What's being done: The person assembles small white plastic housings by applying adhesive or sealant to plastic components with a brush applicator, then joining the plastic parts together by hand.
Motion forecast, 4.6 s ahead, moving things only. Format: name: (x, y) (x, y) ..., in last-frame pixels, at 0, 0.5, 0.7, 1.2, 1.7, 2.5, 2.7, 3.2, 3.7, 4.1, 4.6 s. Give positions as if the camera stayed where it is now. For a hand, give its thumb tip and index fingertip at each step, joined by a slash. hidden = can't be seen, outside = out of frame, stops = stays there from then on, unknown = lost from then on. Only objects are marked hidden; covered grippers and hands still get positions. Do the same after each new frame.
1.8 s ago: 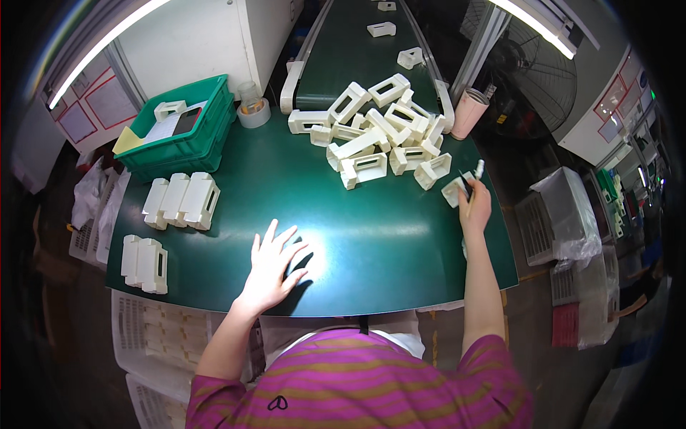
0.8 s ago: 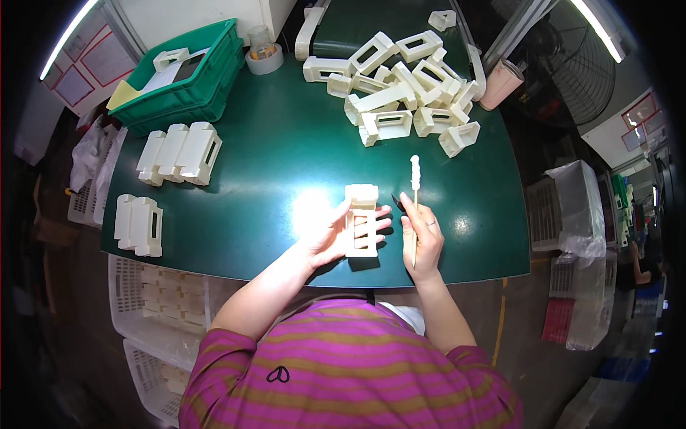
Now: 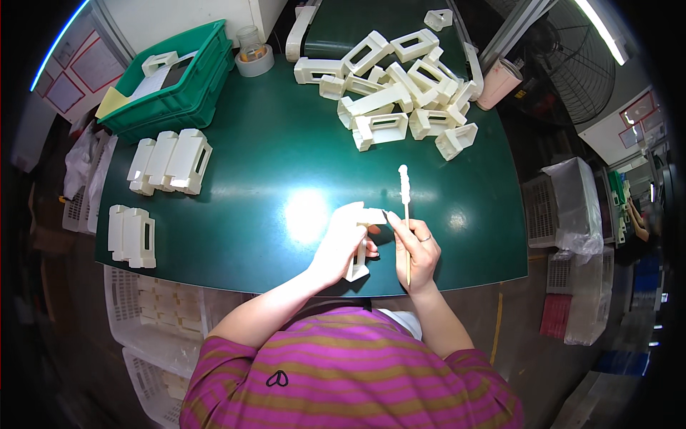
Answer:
white plastic housing: (361, 238) (360, 237) (360, 236) (358, 213) (357, 212) (357, 214) (367, 220) (369, 228) (374, 231) (376, 232) (369, 224)
wooden swab with white tip: (406, 219) (410, 218) (415, 215) (408, 249) (415, 241) (420, 233) (424, 221) (426, 224) (424, 235) (423, 231) (430, 226)
black utility knife: (390, 221) (394, 215) (401, 211) (410, 268) (418, 261) (438, 250) (441, 237) (445, 236) (440, 243) stops
left hand: (362, 228)/(359, 207) (360, 228)/(361, 208) (360, 228)/(360, 205) (354, 234)/(339, 201) (353, 234)/(337, 199) (357, 236)/(344, 200) (364, 242)/(360, 204) (367, 244)/(367, 214) (366, 249)/(362, 216) (369, 250)/(365, 217) (360, 240)/(356, 208)
right hand: (396, 234)/(393, 217) (403, 228)/(398, 212) (409, 223)/(406, 207) (427, 252)/(406, 255) (440, 243)/(418, 252) (454, 225)/(432, 237) (451, 210)/(435, 225) (449, 207)/(445, 227) (447, 214)/(432, 239) (449, 214)/(433, 235) (451, 214)/(433, 229)

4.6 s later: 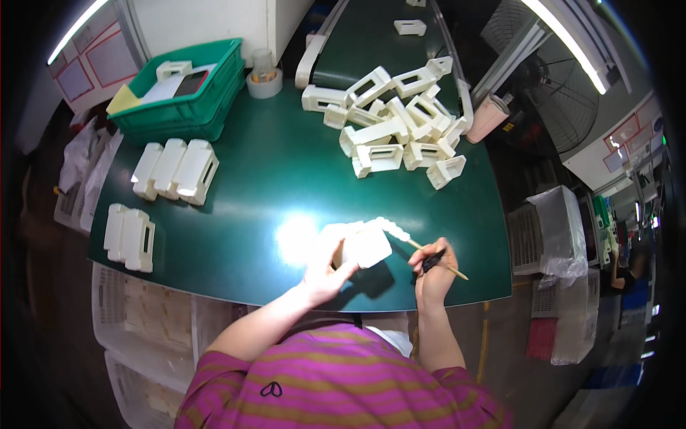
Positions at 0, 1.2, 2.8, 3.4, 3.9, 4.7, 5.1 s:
white plastic housing: (364, 245) (303, 227) (213, 174) stops
white plastic housing: (378, 159) (378, 159) (378, 159) (364, 167) (360, 186) (347, 230) (344, 235)
wooden swab with white tip: (420, 248) (383, 265) (394, 236) (383, 236) (384, 232) (391, 235) (405, 239)
black utility knife: (431, 263) (409, 279) (410, 259) (396, 255) (397, 250) (401, 250) (393, 248)
left hand: (355, 259)/(354, 229) (304, 216)/(319, 209) (266, 177)/(264, 140) (335, 177)/(329, 149) (325, 193)/(316, 183) (325, 188)/(344, 201) (321, 193)/(340, 201)
right hand: (440, 237)/(423, 251) (416, 252)/(399, 271) (420, 231)/(415, 244) (403, 230)/(396, 242) (404, 226)/(394, 237) (410, 226)/(400, 238) (408, 225)/(393, 238)

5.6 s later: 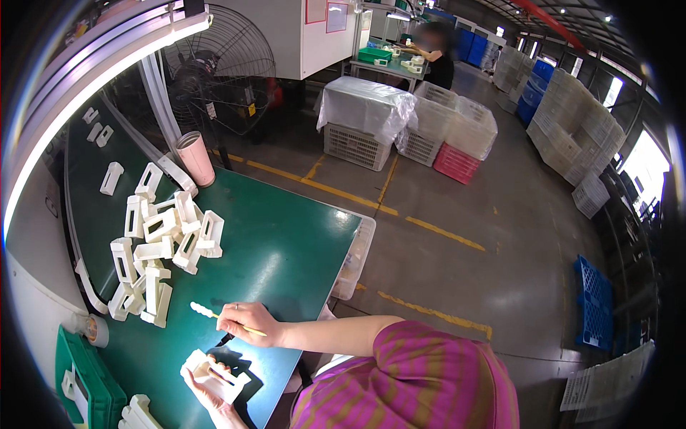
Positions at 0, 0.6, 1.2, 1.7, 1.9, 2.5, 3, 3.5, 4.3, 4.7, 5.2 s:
white plastic housing: (217, 376) (217, 374) (213, 375) (212, 370) (209, 368) (216, 365) (221, 368) (218, 369) (221, 368) (219, 368) (196, 366)
wooden swab with white tip: (225, 320) (231, 316) (228, 322) (224, 315) (225, 314) (222, 322) (227, 324) (224, 326) (230, 327) (231, 316) (228, 348)
black utility knife: (226, 339) (238, 333) (239, 335) (231, 330) (226, 323) (222, 334) (227, 334) (226, 337) (229, 337) (228, 325) (251, 359)
left hand: (180, 365)/(197, 354) (201, 359)/(210, 348) (182, 364)/(204, 348) (181, 364)/(204, 345) (181, 365)/(198, 345) (211, 353)/(206, 347) (221, 353)/(212, 349) (213, 352)/(209, 349) (222, 352)/(215, 350) (218, 353)/(213, 346) (212, 359)/(198, 359)
right hand: (222, 324)/(224, 326) (233, 325)/(231, 324) (231, 329)/(231, 327) (231, 331)/(225, 319) (230, 330)/(224, 320) (229, 338)/(220, 331) (232, 337)/(224, 330) (231, 340)/(222, 334) (233, 340)/(227, 333) (233, 327)/(227, 321) (237, 341)/(238, 350)

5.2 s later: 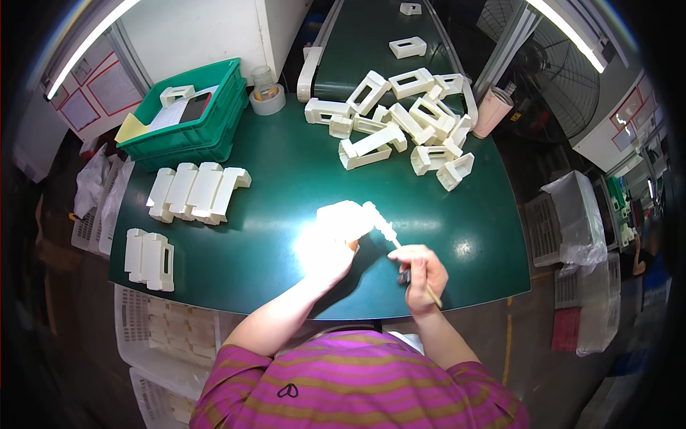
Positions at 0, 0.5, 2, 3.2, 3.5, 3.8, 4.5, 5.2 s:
white plastic housing: (346, 223) (347, 223) (352, 223) (361, 233) (368, 239) (358, 227) (351, 230) (351, 236)
wooden swab with white tip: (400, 250) (404, 248) (408, 254) (422, 242) (416, 242) (419, 230) (428, 222) (424, 216)
black utility knife: (404, 276) (412, 276) (426, 268) (441, 246) (423, 251) (426, 246) (437, 243) (438, 239)
left hand: (356, 233)/(344, 219) (351, 231)/(340, 224) (356, 234)/(355, 217) (368, 239)/(361, 233) (372, 240)/(370, 232) (357, 236)/(352, 226) (336, 210)/(359, 206) (352, 215)/(360, 212)
right hand: (418, 255)/(402, 259) (426, 252)/(406, 258) (444, 241)/(421, 256) (446, 215)/(436, 237) (437, 220)/(418, 239) (442, 217)/(425, 230) (447, 216)/(441, 228) (444, 212)/(439, 224)

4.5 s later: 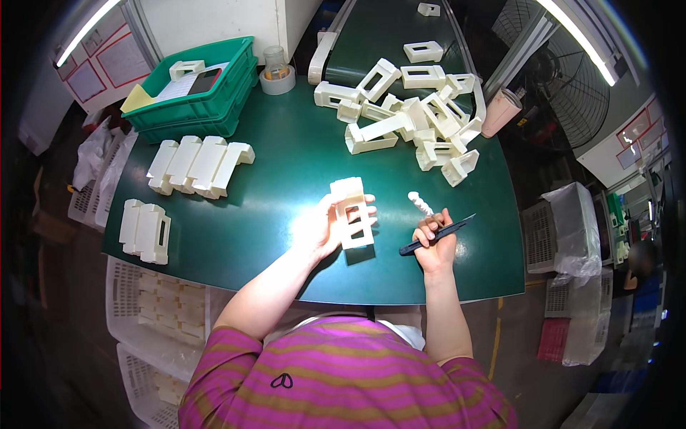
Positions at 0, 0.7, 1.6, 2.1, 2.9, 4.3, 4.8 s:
white plastic housing: (352, 213) (352, 219) (166, 233) stops
white plastic housing: (383, 128) (383, 128) (383, 128) (383, 128) hidden (389, 132) (382, 212)
wooden swab with white tip: (429, 213) (425, 207) (421, 212) (357, 65) (280, 52) (427, 85) (479, 208)
black utility knife: (436, 235) (437, 231) (433, 232) (391, 80) (283, 42) (400, 119) (497, 219)
left hand: (338, 192)/(362, 191) (355, 197)/(362, 196) (270, 208)/(267, 180) (358, 195)/(363, 193) (355, 185)/(362, 184) (336, 172)/(344, 171) (376, 189)/(396, 197)
right hand: (448, 210)/(441, 221) (446, 205)/(439, 216) (443, 205)/(435, 217) (378, 49)/(366, 57) (282, 36)/(289, 42) (411, 120)/(405, 112) (471, 213)/(469, 231)

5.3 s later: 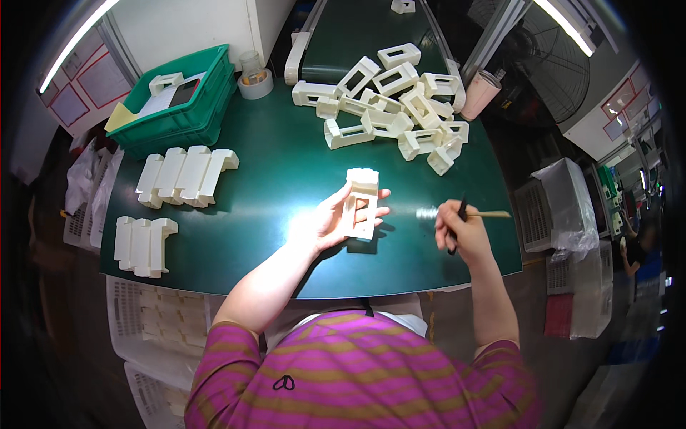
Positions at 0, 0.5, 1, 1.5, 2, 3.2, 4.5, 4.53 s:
white plastic housing: (361, 204) (351, 196) (357, 206) (357, 207) (356, 202) (354, 185) (372, 207) (372, 208)
wooden swab with white tip: (461, 213) (410, 207) (405, 208) (406, 210) (421, 208) (416, 202) (430, 212) (430, 212)
black utility knife: (458, 224) (396, 190) (382, 193) (384, 193) (408, 188) (424, 221) (433, 215) (431, 215)
left hand: (346, 178)/(376, 181) (343, 178)/(354, 168) (354, 194)/(357, 183) (354, 195)/(357, 182) (353, 193)/(359, 178) (354, 201)/(339, 178) (372, 216)/(368, 196) (371, 216)/(366, 196)
right hand: (440, 207)/(440, 223) (395, 199)/(393, 179) (389, 207)/(386, 186) (390, 208)/(389, 188) (407, 197)/(407, 180) (432, 195)/(416, 201) (439, 188)/(427, 206) (438, 189)/(425, 208)

